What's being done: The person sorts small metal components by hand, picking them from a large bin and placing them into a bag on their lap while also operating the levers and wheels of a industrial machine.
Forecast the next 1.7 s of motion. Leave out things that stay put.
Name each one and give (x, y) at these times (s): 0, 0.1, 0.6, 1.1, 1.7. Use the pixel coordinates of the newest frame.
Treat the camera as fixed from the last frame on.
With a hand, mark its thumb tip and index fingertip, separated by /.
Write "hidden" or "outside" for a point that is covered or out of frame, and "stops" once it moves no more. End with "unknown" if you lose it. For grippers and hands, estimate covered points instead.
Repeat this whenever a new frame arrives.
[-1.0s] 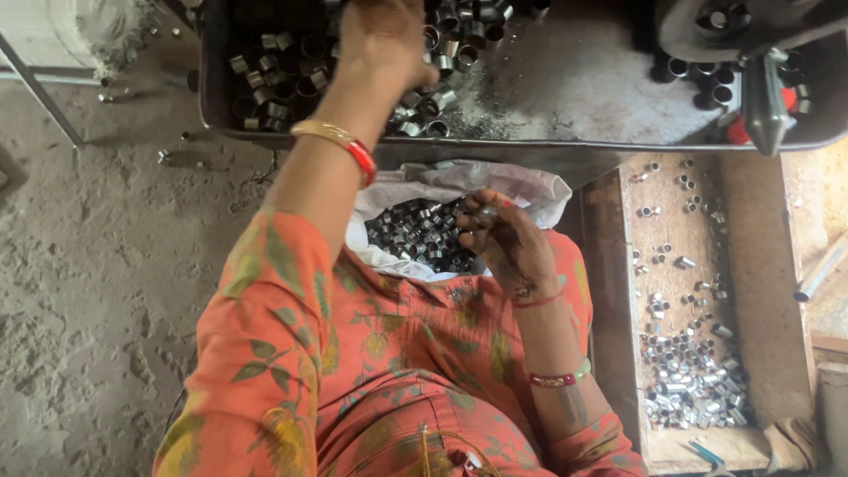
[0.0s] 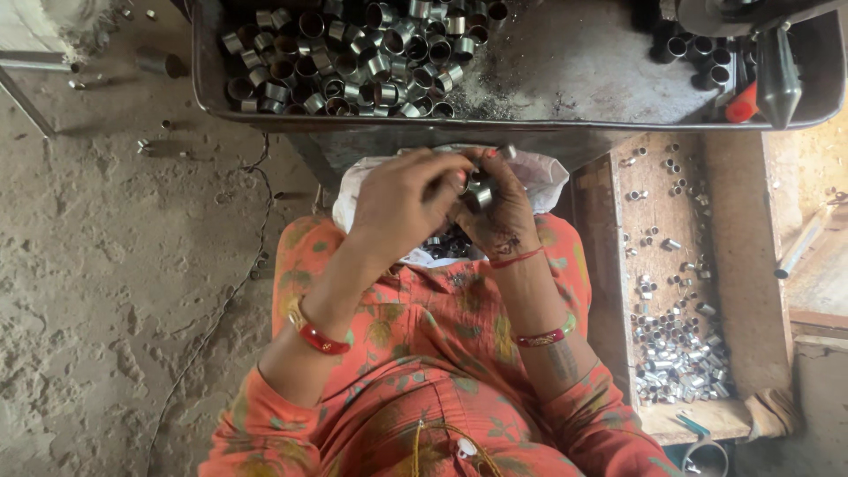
left hand: (459, 177)/(463, 165) (434, 172)/(441, 165) (416, 195)/(431, 196) (405, 142)/(398, 124) (427, 70)/outside
right hand: (494, 154)/(474, 154) (494, 159)/(474, 160) (525, 163)/(477, 160) (433, 82)/(472, 5) (446, 33)/(448, 3)

